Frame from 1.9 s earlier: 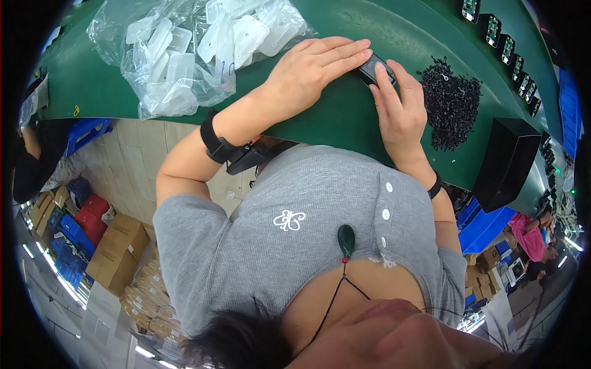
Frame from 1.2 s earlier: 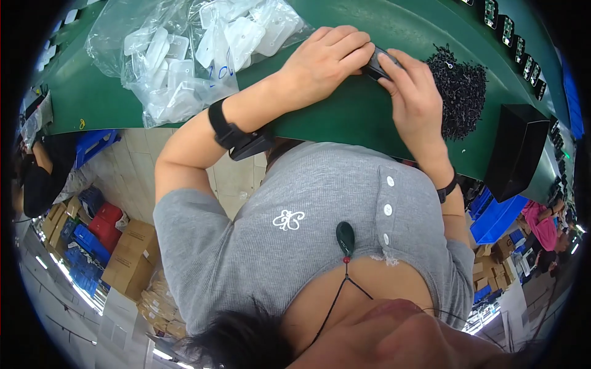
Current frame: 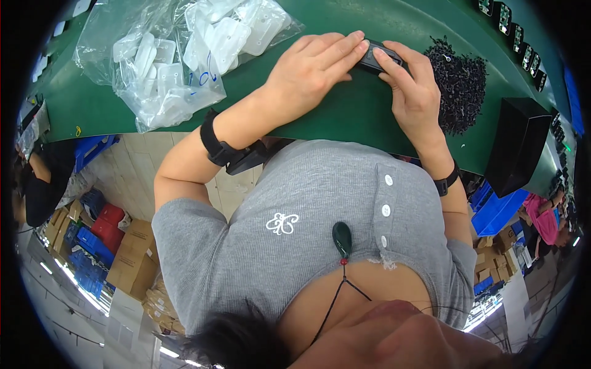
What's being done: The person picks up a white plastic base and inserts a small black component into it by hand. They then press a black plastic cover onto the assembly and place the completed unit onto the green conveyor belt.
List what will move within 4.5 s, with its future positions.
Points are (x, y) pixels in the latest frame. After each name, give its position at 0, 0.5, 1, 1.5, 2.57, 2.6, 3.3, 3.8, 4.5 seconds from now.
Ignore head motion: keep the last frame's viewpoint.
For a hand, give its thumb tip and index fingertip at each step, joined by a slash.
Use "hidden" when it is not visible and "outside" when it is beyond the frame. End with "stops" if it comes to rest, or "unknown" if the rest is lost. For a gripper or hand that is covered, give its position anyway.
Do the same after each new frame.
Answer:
black plastic housing: (379, 57) outside hidden hidden hidden hidden hidden hidden hidden
white plastic base: hidden hidden hidden (167, 45) (376, 57) (375, 56) (375, 54) (374, 50) (334, 45)
small black pin: hidden hidden hidden hidden (383, 61) (381, 61) (372, 58) (355, 49) (331, 39)
left hand: (341, 72)/(366, 45) (355, 39)/(329, 2) outside (190, 31)/(176, 17) (376, 65)/(382, 57) (374, 62)/(380, 55) (362, 58)/(364, 40) (365, 59)/(358, 58) (325, 21)/(326, 19)
right hand: (387, 70)/(377, 49) outside outside (447, 36)/(447, 27) (387, 63)/(389, 53) (386, 63)/(389, 54) (381, 65)/(391, 63) (371, 61)/(380, 58) outside

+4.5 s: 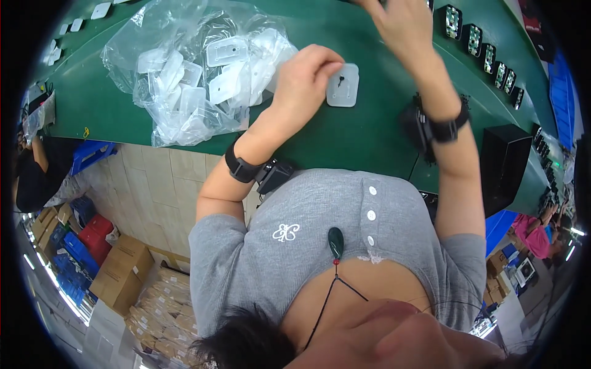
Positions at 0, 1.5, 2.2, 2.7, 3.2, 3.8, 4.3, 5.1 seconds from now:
white plastic base: (343, 86) hidden (354, 0) hidden hidden hidden hidden hidden
black plastic housing: hidden (356, 86) outside hidden hidden hidden hidden hidden
white plastic base: hidden hidden hidden hidden (206, 74) (365, 105) (362, 106) (372, 94)
left hand: (337, 64)/(338, 62) (327, 102)/(343, 78) (300, 96)/(280, 65) (242, 55)/(252, 29) (209, 77)/(191, 64) (362, 97)/(368, 95) (356, 96)/(364, 93) (375, 94)/(374, 88)
right hand: outside (367, 98)/(357, 79) outside outside (449, 66)/(450, 57) (432, 75)/(434, 73) (419, 78)/(424, 75) (383, 90)/(386, 84)

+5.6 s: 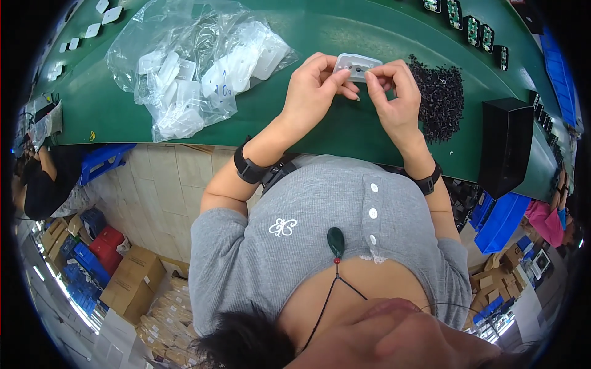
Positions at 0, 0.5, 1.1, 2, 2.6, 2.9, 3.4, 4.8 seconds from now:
white plastic base: (358, 67) (360, 67) (360, 76) (344, 64) (337, 73) hidden hidden hidden
small black pin: (360, 69) (355, 69) (354, 74) (345, 65) hidden hidden hidden hidden
black plastic housing: hidden hidden hidden outside (345, 60) (341, 65) (355, 58) hidden
left hand: (346, 70)/(347, 65) (350, 71)/(351, 72) (346, 71)/(346, 70) (335, 90)/(334, 57) (314, 74)/(326, 44) (306, 76)/(331, 55) (344, 70)/(336, 48) (196, 80)/(191, 70)
right hand: (367, 74)/(374, 73) (361, 73)/(369, 75) (360, 75)/(370, 74) outside (365, 72)/(354, 45) (360, 78)/(346, 53) (364, 69)/(359, 36) (432, 4)/(439, 1)

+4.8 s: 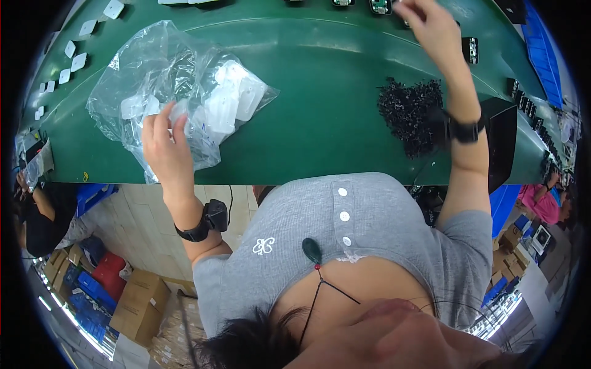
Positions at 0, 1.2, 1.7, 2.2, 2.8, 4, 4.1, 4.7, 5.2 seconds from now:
white plastic base: (175, 115) (322, 100) (319, 85) (313, 82) (290, 80) (307, 97) (292, 88) (291, 100) (307, 97)
small black pin: hidden hidden (326, 90) (338, 72) (311, 78) (297, 96) (284, 87) (291, 96) (313, 95)
black plastic housing: hidden outside outside outside hidden hidden hidden (290, 2) (326, 75)
left hand: (177, 121)/(171, 113) (314, 97)/(317, 93) (310, 93)/(310, 77) (303, 93)/(303, 89) (290, 88)/(289, 80) (286, 92)/(289, 82) (270, 84)/(272, 76) (301, 118)/(288, 84) (286, 101)/(296, 76)
right hand: (393, 11)/(400, 7) (329, 98)/(330, 89) (336, 97)/(339, 94) (339, 81)/(342, 77) (317, 83)/(322, 81) (302, 102)/(314, 92) (288, 72)/(297, 54) (275, 3)/outside (337, 89)/(332, 67)

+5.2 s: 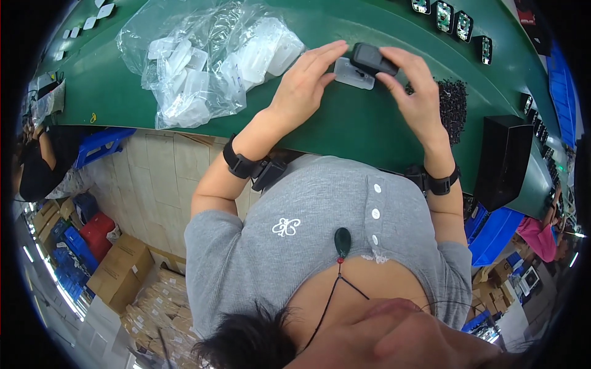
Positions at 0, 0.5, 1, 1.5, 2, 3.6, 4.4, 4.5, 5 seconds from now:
white plastic base: (354, 74) (369, 63) (385, 52) outside hidden hidden hidden hidden hidden
black plastic housing: (372, 60) (358, 75) (376, 41) outside hidden hidden hidden hidden hidden
white plastic base: hidden hidden hidden hidden (222, 50) (358, 66) (369, 82) (365, 89) (356, 68)
small black pin: hidden hidden hidden hidden hidden (375, 71) (376, 74) (370, 81) (362, 68)
left hand: (329, 74)/(348, 49) (335, 89)/(349, 62) (344, 77)/(335, 48) (257, 66)/(248, 49) (227, 51)/(206, 44) (354, 71)/(361, 53) (367, 92)/(371, 81) (366, 93)/(369, 87) (360, 78)/(358, 62)
right hand: (384, 74)/(385, 50) (367, 86)/(362, 62) (389, 48)/(396, 23) outside (461, 11)/(462, 7) (386, 77)/(382, 70) (382, 78)/(385, 73) (377, 80)/(381, 74) (369, 76)/(374, 72)

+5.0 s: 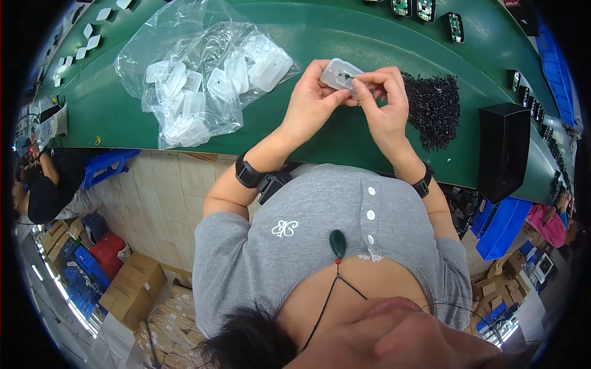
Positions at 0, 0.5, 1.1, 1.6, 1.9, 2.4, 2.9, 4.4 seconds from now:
white plastic base: (343, 77) (348, 74) (347, 77) (339, 79) (335, 107) (334, 98) (344, 92) hidden
small black pin: (348, 77) (344, 77) (341, 78) (333, 77) (336, 101) (342, 96) (348, 91) hidden
black plastic housing: hidden hidden hidden hidden hidden (360, 38) (397, 64) (354, 81)
left hand: (348, 86)/(345, 71) (344, 83)/(343, 73) (339, 76)/(345, 77) (318, 71)/(318, 62) (332, 86)/(335, 75) (334, 126)/(335, 90) (332, 112)/(337, 82) (331, 98)/(332, 70)
right hand: (355, 83)/(360, 79) (351, 83)/(355, 80) (359, 81)/(373, 74) (342, 80)/(351, 70) outside (368, 17)/(366, 4) (384, 67)/(400, 43) (354, 92)/(349, 68)

